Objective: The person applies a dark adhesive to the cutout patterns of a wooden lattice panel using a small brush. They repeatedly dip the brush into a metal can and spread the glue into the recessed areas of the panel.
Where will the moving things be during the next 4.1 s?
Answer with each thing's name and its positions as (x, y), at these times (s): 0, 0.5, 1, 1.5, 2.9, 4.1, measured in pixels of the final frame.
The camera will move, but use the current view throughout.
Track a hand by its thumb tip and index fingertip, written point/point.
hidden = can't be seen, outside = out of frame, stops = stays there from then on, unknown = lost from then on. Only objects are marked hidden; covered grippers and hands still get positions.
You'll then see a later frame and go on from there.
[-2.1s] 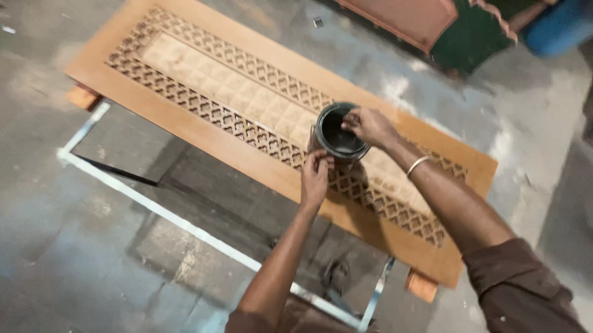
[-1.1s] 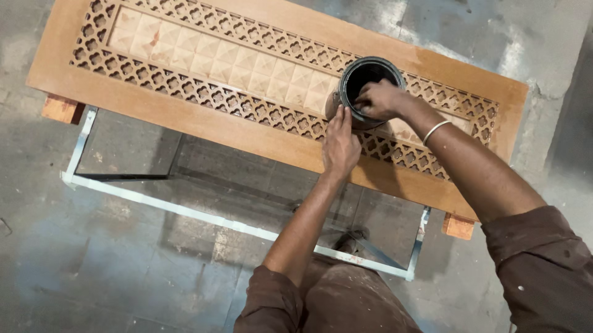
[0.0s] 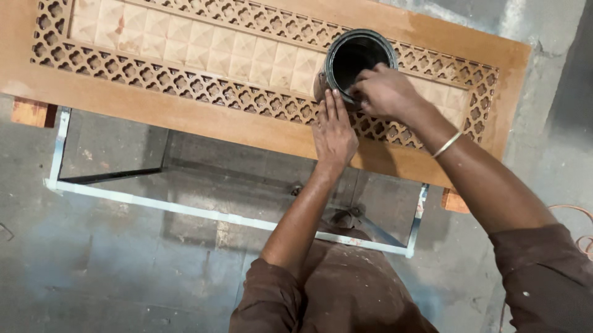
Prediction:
green and brown cloth wad: (358, 95) (412, 103) (405, 127) (398, 130) (398, 128) (404, 128)
left hand: (342, 127)/(332, 90) (336, 126)/(331, 93) (369, 162)/(362, 144) (382, 179)/(372, 164) (421, 177)/(404, 167) (424, 151)/(401, 158)
right hand: (368, 100)/(357, 89) (421, 96)/(412, 89) (403, 134)/(405, 123) (396, 131)/(400, 123) (406, 136)/(397, 130) (409, 132)/(398, 130)

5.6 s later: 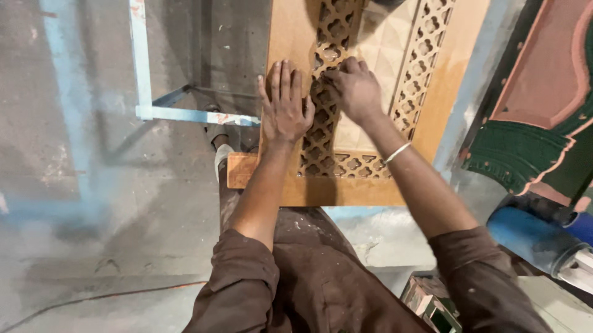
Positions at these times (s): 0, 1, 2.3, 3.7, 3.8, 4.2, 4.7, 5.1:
green and brown cloth wad: (332, 79) (321, 85) (325, 83) (320, 85) (318, 88) (321, 83) (314, 91) (321, 65)
right hand: (329, 88)/(336, 79) (327, 102)/(320, 84) (334, 98)/(328, 81) (337, 97)/(319, 83) (325, 101)/(315, 85) (329, 100)/(323, 86) (323, 101)/(317, 84) (330, 85)/(316, 66)

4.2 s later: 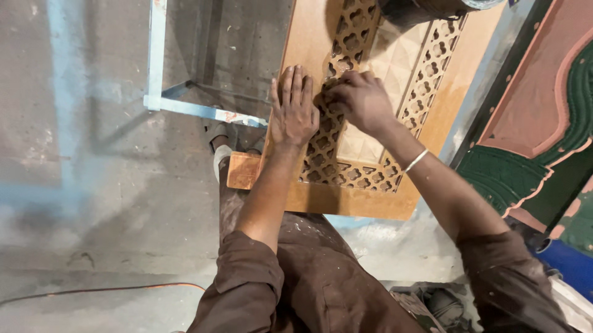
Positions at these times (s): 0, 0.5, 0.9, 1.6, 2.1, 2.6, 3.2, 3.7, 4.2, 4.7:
green and brown cloth wad: (332, 91) (323, 97) (333, 73) (343, 66) (333, 67) (352, 71) (339, 70) (359, 115) (330, 115) (348, 110)
right hand: (338, 108)/(333, 93) (332, 108)/(327, 90) (340, 94)/(327, 73) (360, 76)/(344, 52) (353, 88)/(331, 69) (356, 57)/(357, 34) (342, 75)/(349, 56) (356, 124)/(369, 102) (334, 123)/(331, 108) (345, 119)/(346, 98)

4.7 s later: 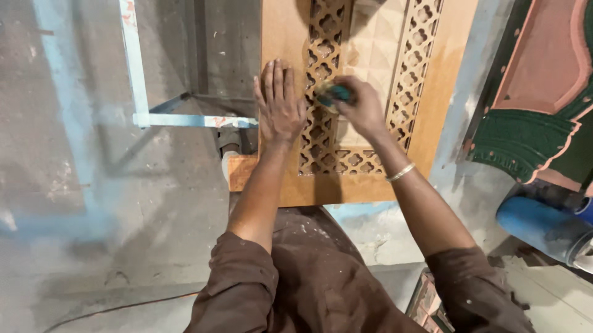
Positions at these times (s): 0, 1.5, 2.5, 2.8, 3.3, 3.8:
green and brown cloth wad: (335, 93) (332, 91) (324, 72) (344, 31) (347, 24) (357, 17)
left hand: (299, 98)/(287, 65) (294, 59)/(293, 27) (304, 32)/(310, 0) (305, 27)/outside (307, 29)/outside (304, 34)/outside
right hand: (333, 103)/(331, 82) (325, 106)/(332, 76) (327, 77)/(332, 58) (337, 25)/(349, 12) (347, 27)/(344, 16) (354, 10)/outside

